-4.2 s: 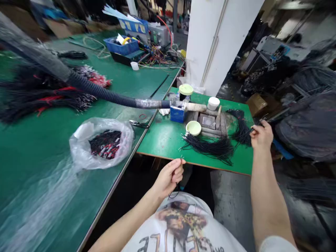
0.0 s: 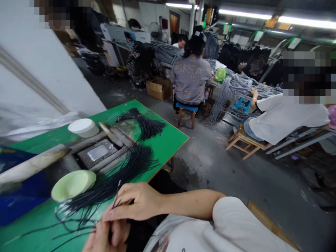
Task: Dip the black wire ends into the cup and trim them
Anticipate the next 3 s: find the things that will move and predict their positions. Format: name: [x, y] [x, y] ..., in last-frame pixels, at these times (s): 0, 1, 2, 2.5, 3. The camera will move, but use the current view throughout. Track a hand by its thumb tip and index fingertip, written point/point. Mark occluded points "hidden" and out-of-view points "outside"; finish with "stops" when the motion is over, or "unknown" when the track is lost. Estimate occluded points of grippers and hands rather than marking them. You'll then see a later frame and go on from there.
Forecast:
few thin black wires: [108, 220] outside outside outside outside
thin black wire strand: hidden [96, 220] [82, 236] [89, 223] [64, 182]
right hand: [102, 220]/[111, 214] [99, 221]/[104, 225] [90, 233]/[100, 234] [87, 222]/[96, 223] [66, 182]/[81, 178]

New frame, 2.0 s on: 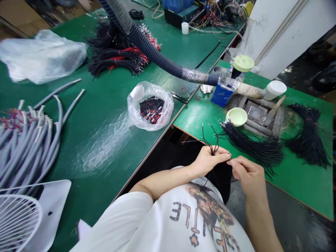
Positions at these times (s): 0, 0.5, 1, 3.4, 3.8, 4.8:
few thin black wires: [213, 153] [213, 150] [200, 135] [200, 137] [200, 138] [209, 145]
thin black wire strand: [230, 159] [235, 156] [249, 121] [263, 117] [295, 114] [219, 140]
left hand: [232, 156]/[229, 156] [230, 152]/[228, 153] [215, 135]/[213, 137] [214, 136]/[214, 138] [214, 136]/[213, 139] [222, 148]/[214, 158]
right hand: [231, 161]/[229, 167] [236, 156]/[235, 161] [250, 122]/[255, 129] [260, 111]/[262, 112] [294, 115]/[299, 117] [214, 142]/[218, 147]

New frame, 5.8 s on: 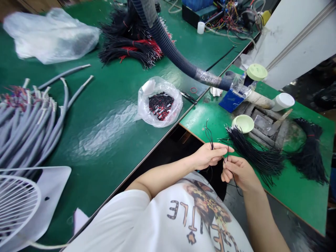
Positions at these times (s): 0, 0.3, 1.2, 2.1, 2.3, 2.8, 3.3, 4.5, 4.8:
few thin black wires: [212, 147] [208, 147] [217, 158] [201, 138] [211, 151] [211, 153] [210, 152] [210, 147] [207, 140]
thin black wire strand: [227, 160] [226, 159] [223, 146] [236, 162] [239, 166] [238, 168] [236, 165] [232, 163] [260, 148]
left hand: [229, 150]/[233, 153] [226, 148]/[226, 151] [235, 168]/[229, 172] [214, 137]/[218, 146] [231, 158]/[233, 158] [234, 164]/[233, 164] [232, 163]/[228, 162] [231, 154]/[231, 153] [227, 145]/[226, 143]
right hand: [224, 163]/[226, 168] [224, 161]/[220, 162] [224, 150]/[221, 150] unknown

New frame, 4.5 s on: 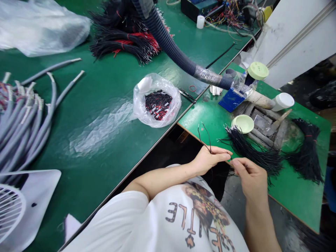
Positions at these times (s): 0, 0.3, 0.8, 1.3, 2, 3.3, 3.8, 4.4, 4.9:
few thin black wires: [209, 149] [206, 141] [207, 140] [207, 139] [207, 141] [208, 141] [208, 146] [208, 155] [212, 154]
thin black wire strand: [232, 165] [260, 150] [251, 123] [246, 123] [277, 125] hidden [266, 139] hidden hidden
left hand: [232, 156]/[231, 155] [227, 147]/[226, 144] [226, 144]/[225, 144] [227, 144]/[225, 145] [227, 146]/[225, 146] [227, 145]/[225, 146] [228, 154]/[226, 155] [231, 169]/[228, 167] [229, 177]/[222, 172]
right hand: [235, 162]/[232, 166] [260, 148]/[261, 154] [248, 125]/[253, 131] [245, 126]/[246, 130] [276, 126]/[278, 132] unknown

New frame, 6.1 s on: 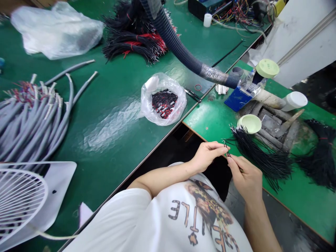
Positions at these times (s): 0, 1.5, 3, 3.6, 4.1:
few thin black wires: [227, 150] [229, 149] [252, 126] [281, 124] [276, 125]
right hand: [230, 161]/[225, 157] [231, 156]/[227, 155] [253, 126]/[252, 129] [282, 124]/[286, 129] [277, 126]/[279, 128]

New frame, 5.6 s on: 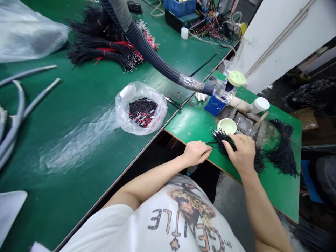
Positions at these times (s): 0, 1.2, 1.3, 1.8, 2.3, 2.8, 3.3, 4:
large loose bundle of black wires: [236, 147] [223, 163] [223, 163] [232, 156] [172, 157] [164, 150] [152, 148] [183, 153]
red rubber band: [178, 94] [178, 94] [178, 94] [178, 94] [178, 94] [178, 94] [185, 115] [201, 158]
left hand: [211, 151]/[211, 150] [210, 167]/[208, 169] [210, 168]/[209, 168] [213, 171]/[223, 159] [183, 149]/[179, 159] [179, 149]/[179, 157] [168, 144]/[170, 153] [201, 155]/[198, 155]
right hand: [226, 142]/[229, 136] [212, 161]/[214, 161] [212, 162]/[213, 163] [217, 168]/[218, 167] [184, 170]/[183, 163] [178, 121]/[180, 129] [165, 89]/[171, 96] [212, 166]/[213, 168]

